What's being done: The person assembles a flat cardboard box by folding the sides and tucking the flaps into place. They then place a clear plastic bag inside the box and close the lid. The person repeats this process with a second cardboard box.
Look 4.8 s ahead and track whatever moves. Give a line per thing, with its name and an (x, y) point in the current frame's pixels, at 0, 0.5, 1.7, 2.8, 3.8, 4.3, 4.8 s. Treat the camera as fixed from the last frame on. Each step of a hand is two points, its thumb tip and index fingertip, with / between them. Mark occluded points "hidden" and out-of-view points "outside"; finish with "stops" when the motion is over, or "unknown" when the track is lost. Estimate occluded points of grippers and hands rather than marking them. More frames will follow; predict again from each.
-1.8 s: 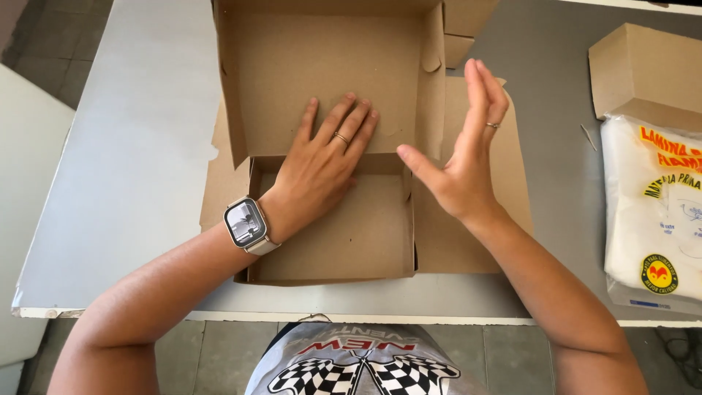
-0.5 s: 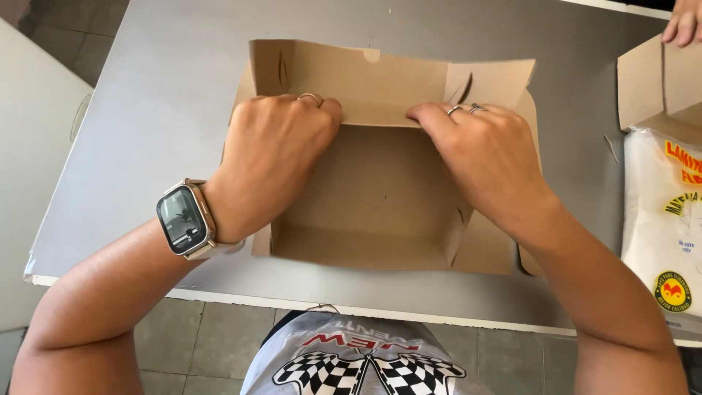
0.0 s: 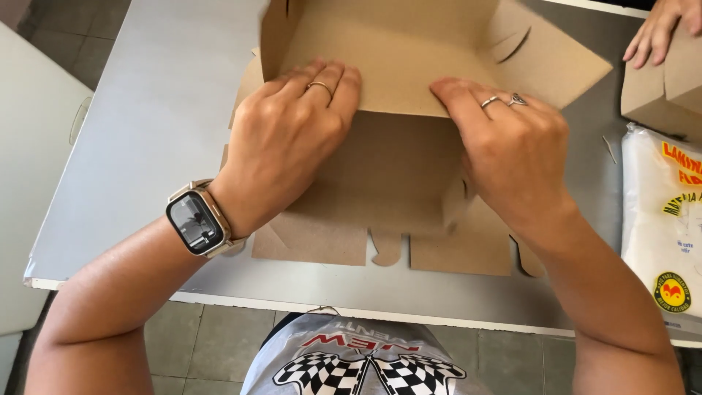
assembled brown cardboard box: (389, 115) (391, 134) (394, 133) (425, 142) stops
clear plastic sheet: hidden hidden hidden hidden outside (559, 201) (403, 202)
left hand: (323, 86)/(344, 76) (369, 163)/(410, 137) (364, 240)/(370, 181) (582, 279)/(580, 257) (610, 285)/(681, 221) (472, 152)/(464, 57) (374, 168)/(396, 141)
right hand: (497, 110)/(443, 91) (436, 139)/(425, 118) (398, 225)/(408, 218) outside outside (548, 187)/(543, 174) (497, 192)/(492, 162)

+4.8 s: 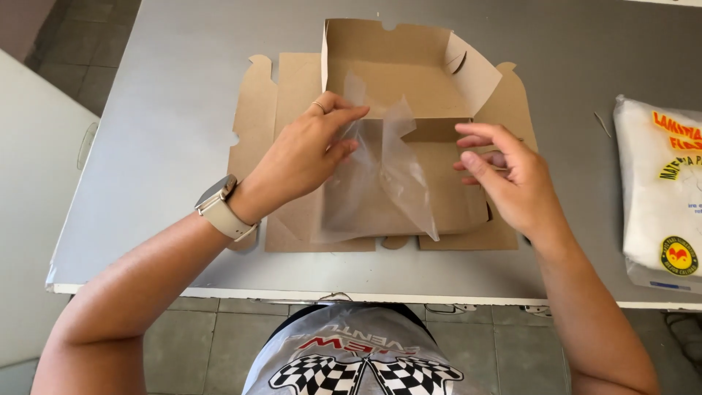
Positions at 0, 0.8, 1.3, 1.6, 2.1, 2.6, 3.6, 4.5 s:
assembled brown cardboard box: (406, 123) (406, 123) (406, 123) (406, 123) (406, 123) (406, 123) (400, 173) (399, 174)
clear plastic sheet: (378, 170) (403, 151) (410, 164) (396, 179) (400, 179) (407, 172) hidden hidden
left hand: (351, 145)/(369, 118) (328, 162)/(330, 105) (361, 231)/(374, 178) (362, 191)/(373, 151) (352, 187)/(358, 146) (355, 69)/(340, 54) (286, 148)/(342, 142) (340, 237)/(353, 175)
right hand: (466, 157)/(459, 129) (480, 163)/(446, 143) (484, 164)/(460, 137) (415, 182)/(394, 158) (447, 232)/(419, 154) (506, 51)/(513, 58) (480, 178)/(488, 170) (478, 250)/(470, 193)

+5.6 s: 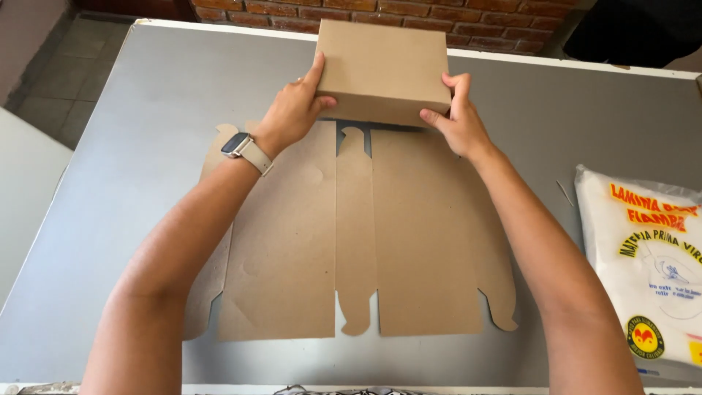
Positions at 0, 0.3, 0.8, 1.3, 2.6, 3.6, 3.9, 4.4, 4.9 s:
assembled brown cardboard box: (384, 71) (378, 77) (373, 81) stops
flat die-cut cardboard box blank: (353, 225) (353, 225) (353, 225) (348, 280) (337, 282) (373, 289) (364, 284) (343, 261) (340, 251)
left hand: (333, 97)/(321, 52) (338, 109)/(320, 64) (335, 180)/(327, 119) (343, 309)/(339, 228) (398, 323)/(389, 206) (376, 229)/(364, 173) (342, 195)/(381, 219) (330, 226)/(289, 163) (346, 229)/(341, 185)
right hand: (422, 110)/(445, 84) (413, 115)/(436, 91) (391, 194)/(406, 137) (452, 251)/(481, 199) (397, 282)/(407, 229) (382, 286)/(373, 229) (397, 298)/(381, 234) (348, 296)/(335, 249) (368, 165)/(367, 129)

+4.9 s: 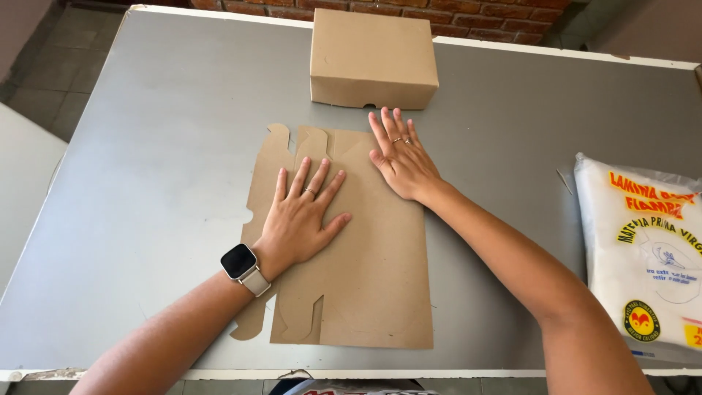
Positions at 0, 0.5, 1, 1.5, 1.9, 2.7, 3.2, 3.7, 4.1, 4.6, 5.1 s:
flat die-cut cardboard box blank: (346, 236) (341, 231) (390, 256) (396, 256) (390, 246) (392, 246) (393, 247) (380, 245) (428, 247) (429, 248) (420, 249)
left hand: (350, 216)/(344, 173) (340, 199)/(312, 145) (403, 198)/(447, 136) (326, 244)/(319, 191) (239, 222)/(212, 167) (335, 199)/(298, 155) (294, 255)/(273, 202) (350, 223)/(314, 140) (455, 278)/(445, 221) (450, 296)/(450, 232) (404, 176)/(372, 131)
right hand: (371, 152)/(370, 116) (375, 288)/(355, 238) (596, 195)/(519, 151) (430, 290)/(405, 237) (361, 277)/(341, 233) (362, 268)/(364, 233) (464, 251)/(450, 220) (438, 250)/(426, 215) (488, 247)/(455, 193) (485, 256)/(467, 187) (434, 258)/(428, 211)

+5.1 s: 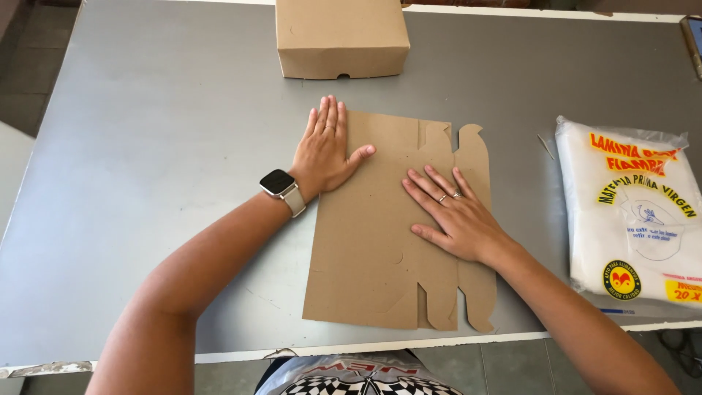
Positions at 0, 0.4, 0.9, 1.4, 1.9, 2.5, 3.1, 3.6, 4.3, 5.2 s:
flat die-cut cardboard box blank: (397, 222) (398, 220) (404, 214) (336, 211) (353, 212) (360, 207) (365, 208) (357, 215) (359, 218) (356, 221)
left hand: (376, 149)/(343, 105) (367, 299)/(347, 212) (287, 206)/(340, 201) (200, 101)/(165, 65) (224, 132)/(211, 136) (232, 181)/(229, 157) (257, 196)/(225, 154) (257, 193)/(220, 116) (254, 195)/(238, 139) (387, 247)/(377, 172)
right hand: (411, 229)/(403, 183) (411, 224)/(410, 174) (513, 160)/(466, 104) (315, 268)/(290, 247) (292, 170)/(284, 80) (305, 168)/(256, 156) (320, 176)/(311, 145) (347, 161)/(347, 111) (404, 159)/(387, 133) (385, 182)/(377, 129)

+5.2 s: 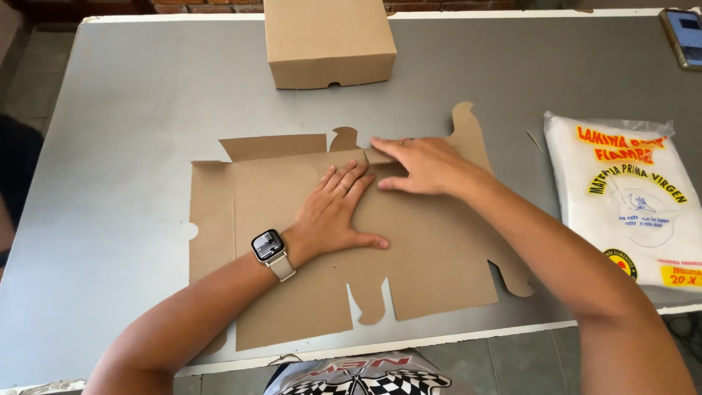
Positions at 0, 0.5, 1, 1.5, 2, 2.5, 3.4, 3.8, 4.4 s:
flat die-cut cardboard box blank: (356, 225) (357, 225) (351, 217) (342, 204) (337, 206) (334, 195) (332, 193) (331, 198) (338, 195)
left hand: (388, 249)/(374, 176) (384, 246)/(382, 180) (381, 238)/(380, 176) (371, 223)/(369, 167) (429, 299)/(436, 234) (417, 249)/(434, 211) (421, 252)/(441, 236) (363, 308)/(377, 232) (335, 264)/(360, 225)
right hand: (383, 185)/(372, 135) (466, 142)/(461, 131) (461, 149)/(453, 141) (476, 220)/(500, 153) (499, 248)/(487, 221) (481, 246)/(473, 201) (474, 245)/(472, 189) (473, 254)/(437, 192) (404, 265)/(388, 245)

